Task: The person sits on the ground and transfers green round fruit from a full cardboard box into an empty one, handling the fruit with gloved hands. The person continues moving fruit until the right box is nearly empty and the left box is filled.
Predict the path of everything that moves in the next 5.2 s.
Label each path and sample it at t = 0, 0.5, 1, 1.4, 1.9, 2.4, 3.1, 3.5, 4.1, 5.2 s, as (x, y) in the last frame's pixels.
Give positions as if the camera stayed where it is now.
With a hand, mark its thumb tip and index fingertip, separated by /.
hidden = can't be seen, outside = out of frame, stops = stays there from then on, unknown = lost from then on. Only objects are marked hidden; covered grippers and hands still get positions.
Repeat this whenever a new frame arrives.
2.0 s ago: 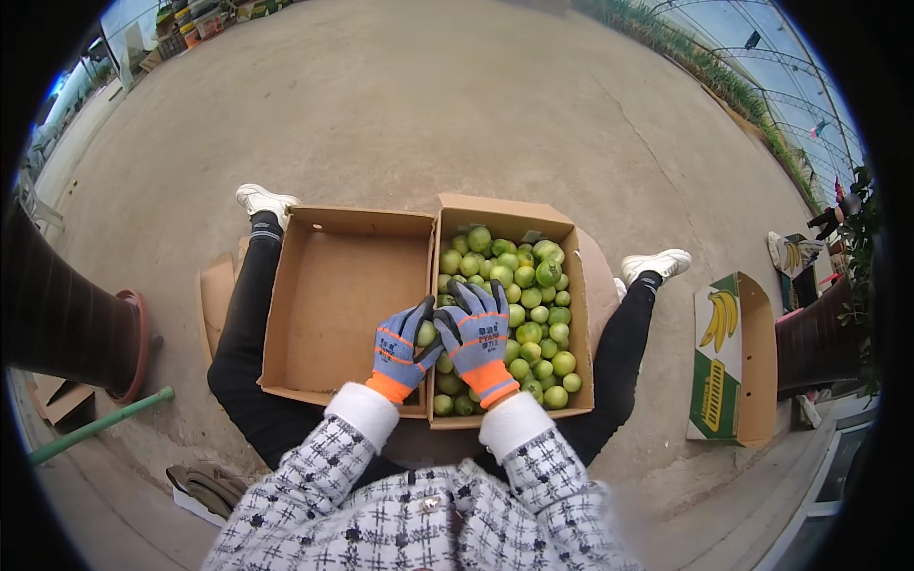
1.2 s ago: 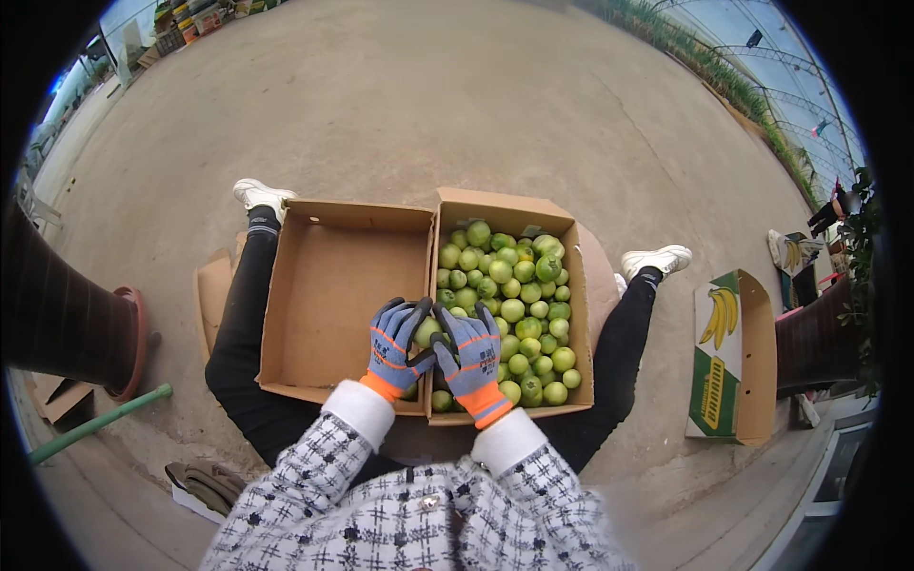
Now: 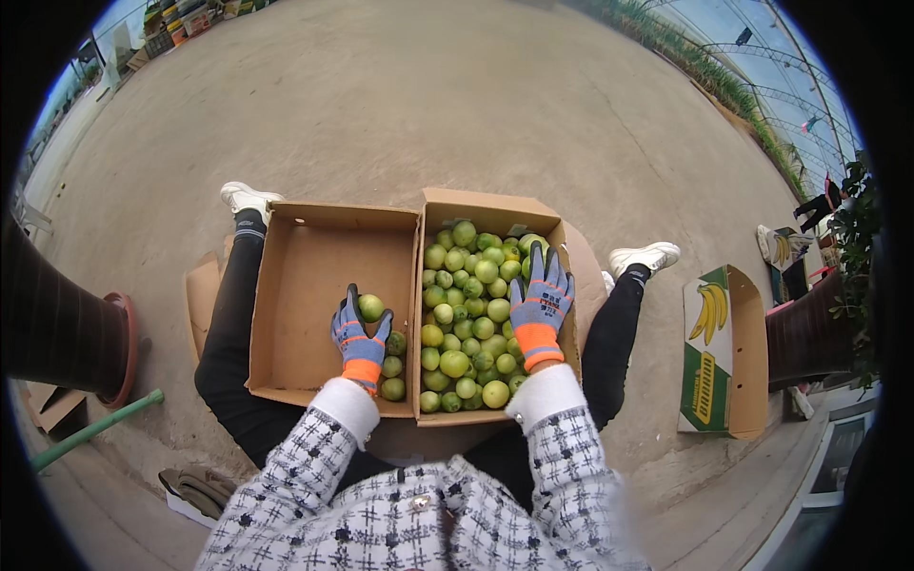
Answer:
green tomato: (370, 307) (397, 316) stops
large light green tomato: (533, 248) (484, 290) (375, 307) (396, 285) stops
green tomato: hidden hidden hidden (454, 293) (374, 317) hidden hidden hidden hidden hidden
large ribbed green tomato: hidden (534, 248) (534, 248) (534, 248) (535, 257) (536, 265) (344, 292) (363, 306) hidden hidden
light green tomato: hidden hidden hidden hidden hidden hidden hidden (455, 300) (396, 291) (395, 300)
left hand: (390, 317)/(353, 287) (425, 341)/(393, 290) (388, 318)/(350, 290) (422, 337)/(386, 288) (397, 327)/(360, 290) (415, 334)/(373, 288) (363, 308)/(326, 293) (424, 346)/(394, 293) (384, 317)/(376, 295) (385, 317)/(350, 288)
right hand: (515, 281)/(536, 244) (477, 305)/(499, 271) (490, 283)/(480, 255) (443, 316)/(462, 276) (528, 250)/(534, 214) (515, 279)/(553, 253) (505, 277)/(523, 251) (454, 313)/(460, 280) (486, 281)/(499, 252) (462, 303)/(483, 269)

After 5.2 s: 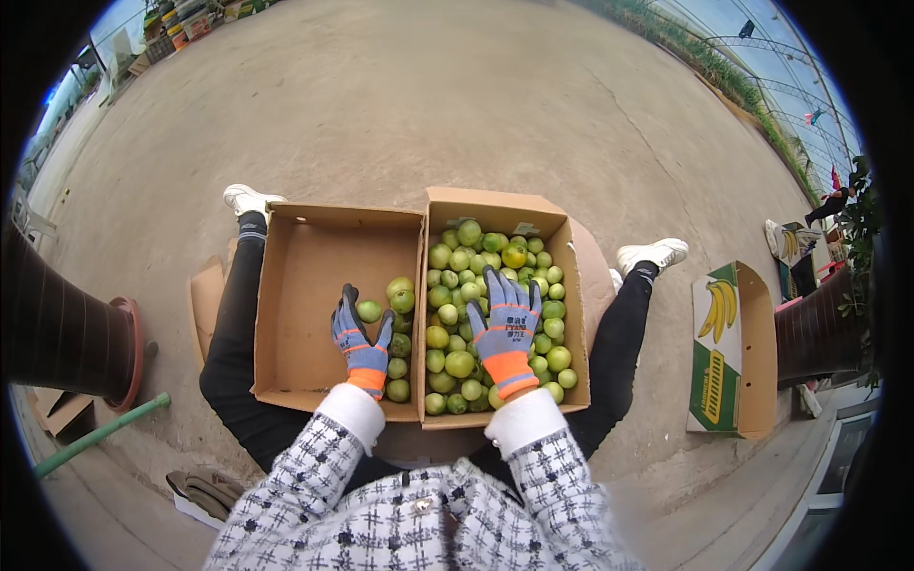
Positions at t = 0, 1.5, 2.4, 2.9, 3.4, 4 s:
green tomato with dark shoulders: hidden hidden (483, 324) (362, 286) (338, 280) hidden
pale green tomato: hidden hidden hidden hidden (426, 338) (357, 312)
left hand: (392, 319)/(355, 289) (407, 321)/(408, 297) (440, 360)/(421, 304) (387, 318)/(350, 291) (437, 356)/(417, 305) (386, 318)/(337, 289)
right hand: (470, 305)/(490, 269) (466, 313)/(477, 285) (475, 334)/(503, 315) (510, 316)/(498, 289) (420, 359)/(442, 300) (500, 304)/(516, 272)

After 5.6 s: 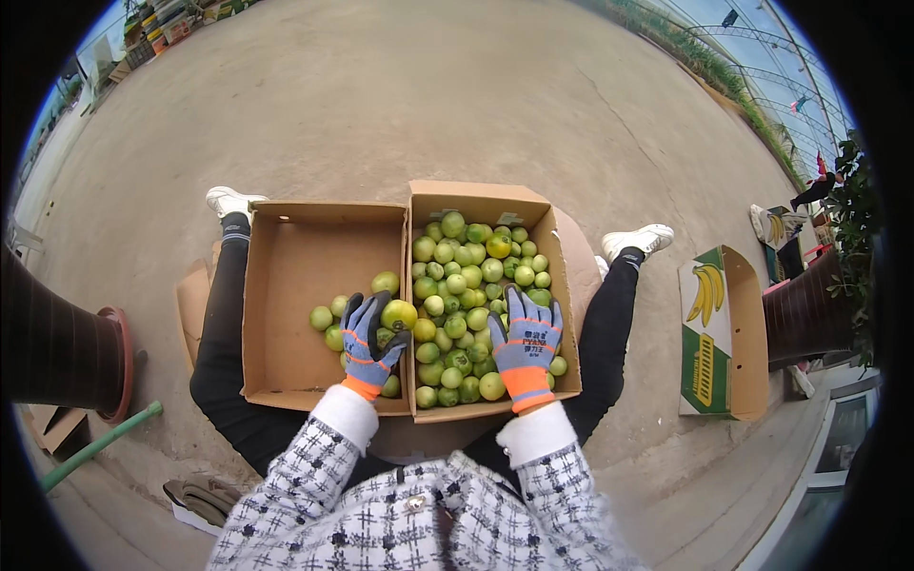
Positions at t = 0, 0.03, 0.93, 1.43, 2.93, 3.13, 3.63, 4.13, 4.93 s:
yellow-green tomato: (398, 314) (388, 308) (367, 269) stops
pale green tomato: hidden hidden (405, 334) (382, 300) hidden hidden hidden hidden hidden
yellow-green tomato: hidden hidden hidden hidden (501, 311) (432, 339) (340, 285) (349, 289) (349, 289)
small green tomato: hidden hidden hidden hidden hidden hidden hidden (422, 335) (298, 309)
left hand: (405, 334)/(383, 295) (394, 326)/(369, 289) (421, 346)/(408, 309) (388, 315)/(354, 278) (400, 322)/(363, 276) (428, 356)/(417, 308) (351, 296)/(323, 272) (432, 349)/(427, 308) (430, 356)/(422, 310)
right hand: (487, 323)/(503, 295) (505, 315)/(524, 288) (449, 324)/(462, 297) (531, 301)/(536, 286) (492, 317)/(515, 298) (429, 350)/(443, 322) (505, 317)/(516, 293) (419, 348)/(431, 317) (435, 337)/(445, 309)

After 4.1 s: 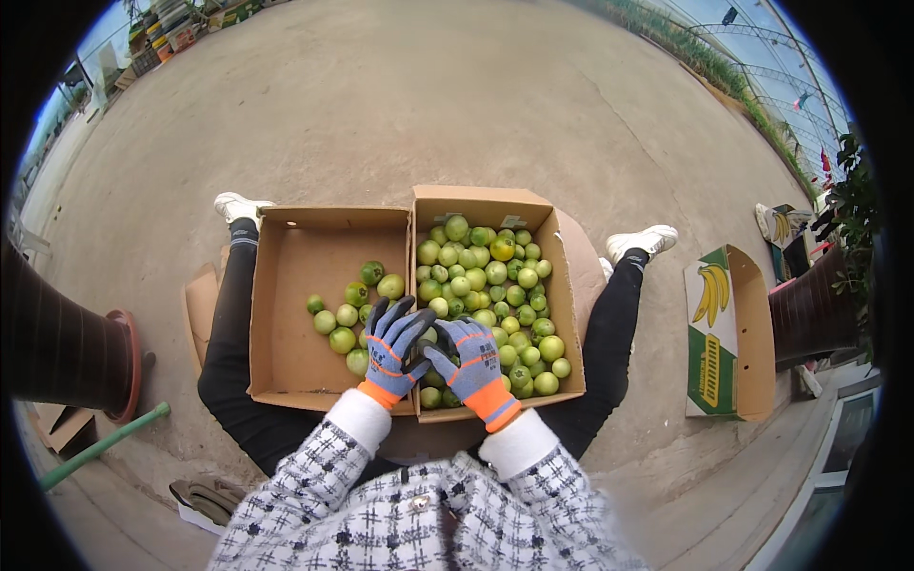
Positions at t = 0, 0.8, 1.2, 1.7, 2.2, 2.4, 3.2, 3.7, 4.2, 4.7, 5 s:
small green tomato: (427, 337) (305, 311) hidden hidden hidden hidden hidden hidden hidden hidden hidden
pale green tomato: hidden (443, 327) (360, 306) (312, 383) stops
yellowish tomato: hidden hidden hidden hidden hidden hidden hidden (439, 328) (326, 290) (306, 363) (306, 363)
left hand: (437, 351)/(432, 311) (435, 359)/(427, 313) (370, 318)/(353, 291) (437, 359)/(429, 318) (397, 311)/(374, 271) (441, 330)/(444, 300) (356, 296)/(326, 269) (440, 350)/(435, 305) (341, 290)/(310, 270) (353, 328)/(335, 293) (426, 347)/(420, 298)
right hand: (424, 350)/(436, 319) (440, 339)/(450, 312) (452, 341)/(469, 315) (432, 352)/(437, 328) (460, 321)/(466, 299) (461, 322)/(469, 300) (425, 352)/(434, 318) (436, 340)/(443, 317) (431, 370)/(439, 334) (444, 334)/(456, 319) (439, 342)/(447, 327)

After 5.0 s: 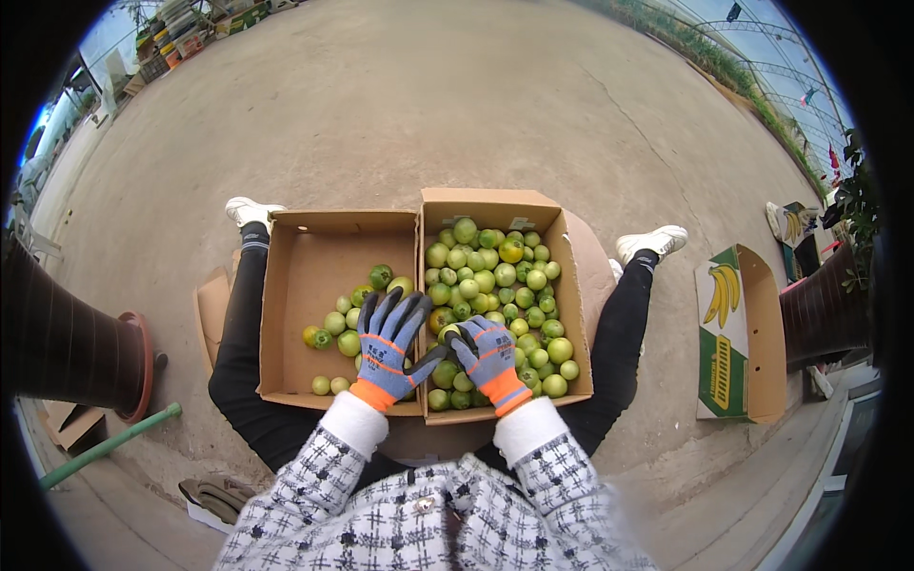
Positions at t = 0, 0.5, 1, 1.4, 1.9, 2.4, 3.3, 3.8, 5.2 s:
green tomato: hidden hidden (419, 328) (355, 320) hidden hidden hidden hidden hidden
green tomato: hidden hidden hidden hidden hidden hidden (456, 295) (347, 300) hidden
left hand: (433, 349)/(426, 300) (371, 320)/(347, 290) (427, 339)/(420, 301) (376, 316)/(333, 280) (409, 322)/(395, 295) (402, 324)/(358, 281) (406, 325)/(368, 278) (364, 303)/(327, 279) (423, 337)/(392, 291)
right hand: (446, 343)/(455, 329) (462, 300)/(468, 268) (426, 336)/(429, 311) (454, 318)/(464, 293) (442, 310)/(444, 284) (445, 297)/(458, 279) (452, 303)/(467, 276) (439, 301)/(440, 276) (485, 360)/(492, 334)

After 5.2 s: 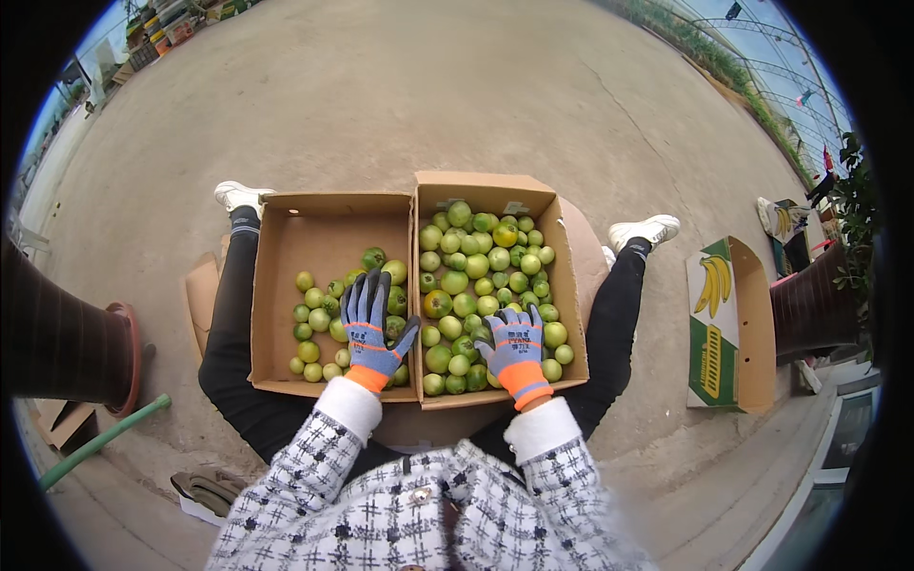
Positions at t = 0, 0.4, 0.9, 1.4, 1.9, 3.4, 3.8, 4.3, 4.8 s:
small green tomato: hidden (433, 333) (307, 252) (307, 252) (307, 252) hidden hidden hidden hidden
left hand: (417, 322)/(386, 275) (435, 342)/(430, 305) (408, 323)/(376, 275) (393, 311)/(368, 271) (416, 335)/(380, 280) (383, 312)/(337, 277) (453, 360)/(452, 303) (424, 340)/(393, 285) (369, 309)/(337, 276)
right hand: (479, 345)/(485, 319) (456, 343)/(464, 320) (498, 348)/(517, 325) (478, 330)/(501, 302) (485, 325)/(511, 298) (519, 352)/(512, 333) (455, 328)/(462, 294) (473, 348)/(501, 337) (556, 336)/(553, 302)

